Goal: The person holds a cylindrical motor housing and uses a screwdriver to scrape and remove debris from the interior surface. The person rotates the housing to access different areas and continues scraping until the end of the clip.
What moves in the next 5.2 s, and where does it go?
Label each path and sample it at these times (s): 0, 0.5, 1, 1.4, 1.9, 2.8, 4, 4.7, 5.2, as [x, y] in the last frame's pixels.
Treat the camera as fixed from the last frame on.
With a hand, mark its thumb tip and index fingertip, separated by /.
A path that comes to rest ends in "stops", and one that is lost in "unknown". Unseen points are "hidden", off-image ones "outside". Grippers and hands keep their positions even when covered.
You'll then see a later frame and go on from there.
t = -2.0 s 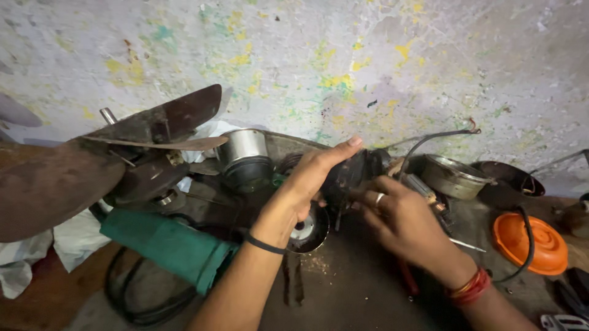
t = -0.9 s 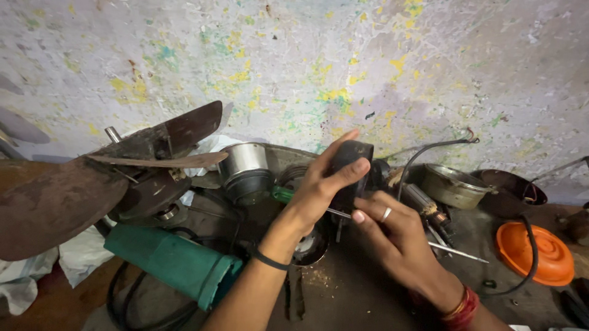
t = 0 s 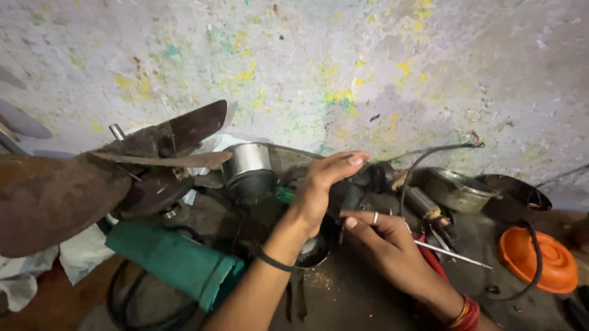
left hand: [353, 161]/[369, 156] [365, 167]/[372, 169] [362, 165]/[372, 172] [366, 170]/[372, 177] [366, 173]/[371, 176] [360, 165]/[370, 170] [363, 175]/[371, 171] stops
right hand: [350, 224]/[340, 216] [352, 228]/[347, 222] [367, 222]/[362, 199] [352, 236]/[349, 230] [354, 237]/[351, 223] [361, 238]/[358, 214] [348, 235]/[341, 219] [367, 227]/[363, 203] [353, 234]/[353, 223]

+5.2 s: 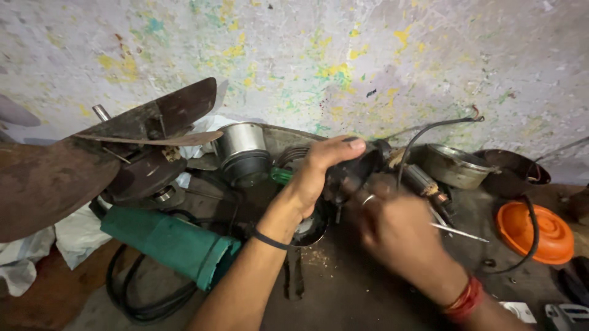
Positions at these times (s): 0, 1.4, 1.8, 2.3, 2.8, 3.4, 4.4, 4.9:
black cylindrical motor housing: [350, 171] [349, 168] [352, 168] [340, 158] [346, 164] [355, 171] [338, 160] [346, 175]
small dark scraping piece: hidden hidden hidden hidden hidden hidden [332, 194] [356, 191]
left hand: [357, 147]/[368, 152] [350, 136]/[366, 142] [361, 141]/[374, 148] [334, 125]/[349, 148] [343, 135]/[355, 154] [348, 142]/[359, 156] [325, 131]/[339, 139] [333, 132]/[357, 154]
right hand: [349, 212]/[349, 201] [367, 198]/[354, 175] [370, 189]/[369, 167] [367, 187]/[353, 165] [349, 197]/[349, 185] [362, 195]/[364, 182] [337, 230]/[333, 188] [361, 203]/[361, 191]

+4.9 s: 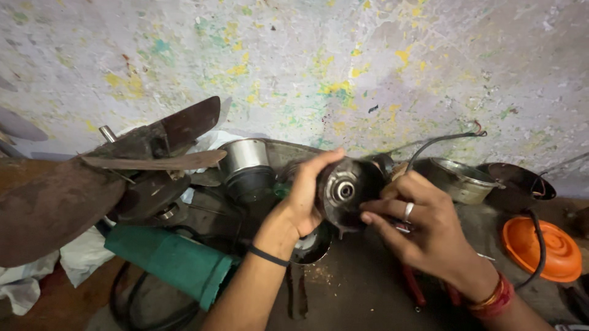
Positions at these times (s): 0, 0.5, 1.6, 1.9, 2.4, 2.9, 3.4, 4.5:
black cylindrical motor housing: [350, 193] [371, 224] [355, 184] [362, 186] [359, 187] [355, 185] [359, 188] [360, 192]
small dark scraping piece: [361, 211] hidden [371, 183] [376, 176] [366, 176] [358, 176] [382, 180] hidden
left hand: [337, 150]/[361, 171] [370, 179]/[381, 213] [330, 155]/[368, 145] [342, 161]/[370, 149] [328, 157]/[364, 152] [323, 155]/[359, 146] [322, 153]/[363, 151] [336, 154]/[372, 155]
right hand: [366, 223]/[365, 211] [369, 239]/[360, 220] [384, 199]/[381, 181] [391, 198]/[381, 177] [359, 220]/[368, 209] [380, 216]/[368, 177] [392, 194]/[386, 171] [392, 213]/[368, 184]

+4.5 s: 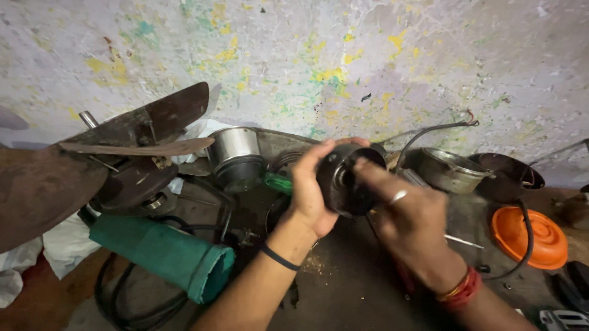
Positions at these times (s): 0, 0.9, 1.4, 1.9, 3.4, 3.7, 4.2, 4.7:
black cylindrical motor housing: [351, 179] [357, 189] [356, 185] [347, 175] [339, 171] [336, 169] [330, 166] [335, 170]
small dark scraping piece: hidden hidden hidden [370, 169] hidden hidden [327, 203] [351, 186]
left hand: [326, 141]/[363, 142] [335, 150]/[378, 155] [337, 148]/[372, 152] [324, 133]/[360, 132] [334, 147]/[351, 141] [329, 143]/[346, 137] [316, 136]/[339, 135] [310, 142]/[353, 128]
right hand: [381, 200]/[358, 171] [377, 191]/[374, 184] [351, 217]/[351, 202] [388, 178]/[390, 164] [345, 223]/[339, 197] [359, 218]/[345, 186] [337, 234]/[323, 194] [364, 193]/[370, 180]

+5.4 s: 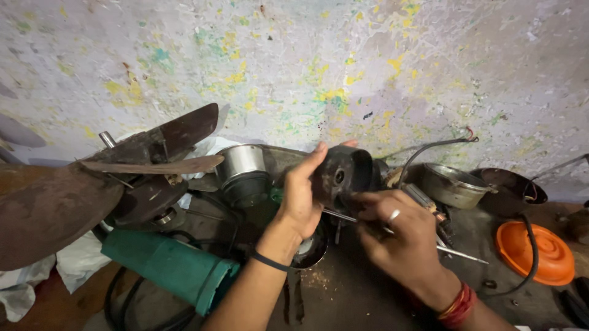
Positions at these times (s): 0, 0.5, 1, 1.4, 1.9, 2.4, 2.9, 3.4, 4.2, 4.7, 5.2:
black cylindrical motor housing: [344, 178] [347, 180] [347, 184] [344, 185] [349, 190] [354, 192] [349, 189] [351, 188] [345, 186] [342, 181] [346, 188]
small dark scraping piece: [350, 200] [349, 206] [362, 189] [334, 212] [344, 216] [338, 221] [337, 215] [338, 213] [347, 208] [352, 199] [329, 218]
left hand: [319, 147]/[352, 146] [332, 155]/[349, 171] [342, 155]/[351, 173] [333, 158]/[345, 169] [345, 159]/[352, 175] [353, 166]/[363, 183] [341, 159]/[354, 177] [342, 152]/[358, 176] [329, 151]/[361, 155] [318, 144]/[353, 152] [339, 161]/[361, 164]
right hand: [361, 222]/[365, 215] [355, 222]/[355, 205] [368, 208]/[364, 183] [345, 223]/[334, 215] [345, 226]/[337, 213] [349, 225]/[345, 218] [350, 228]/[349, 225] [348, 230]/[349, 214] [356, 226]/[348, 205] [365, 206]/[360, 191] [334, 239]/[328, 213]

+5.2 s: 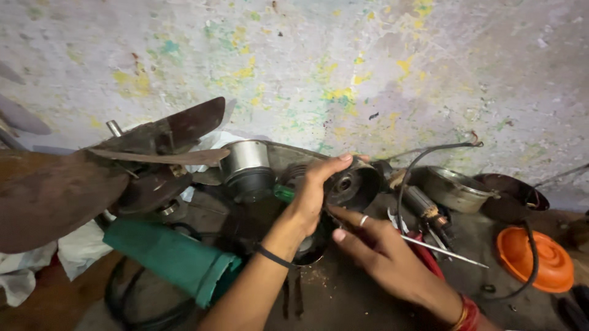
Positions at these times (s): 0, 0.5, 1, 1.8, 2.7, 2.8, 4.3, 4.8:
small dark scraping piece: [332, 215] [343, 206] [354, 198] [354, 199] [354, 200] [334, 215] [360, 200] [360, 200]
left hand: [344, 159]/[366, 163] [340, 154]/[363, 157] [347, 160]/[367, 159] [349, 159]/[368, 160] [345, 157]/[362, 158] [344, 159]/[362, 161] [333, 147]/[352, 164] [341, 154]/[357, 171]
right hand: [337, 236]/[331, 211] [351, 226]/[345, 205] [370, 222]/[359, 199] [363, 221]/[362, 204] [359, 216]/[361, 206] [343, 222]/[338, 215] [370, 212]/[364, 193] [369, 218]/[362, 199]

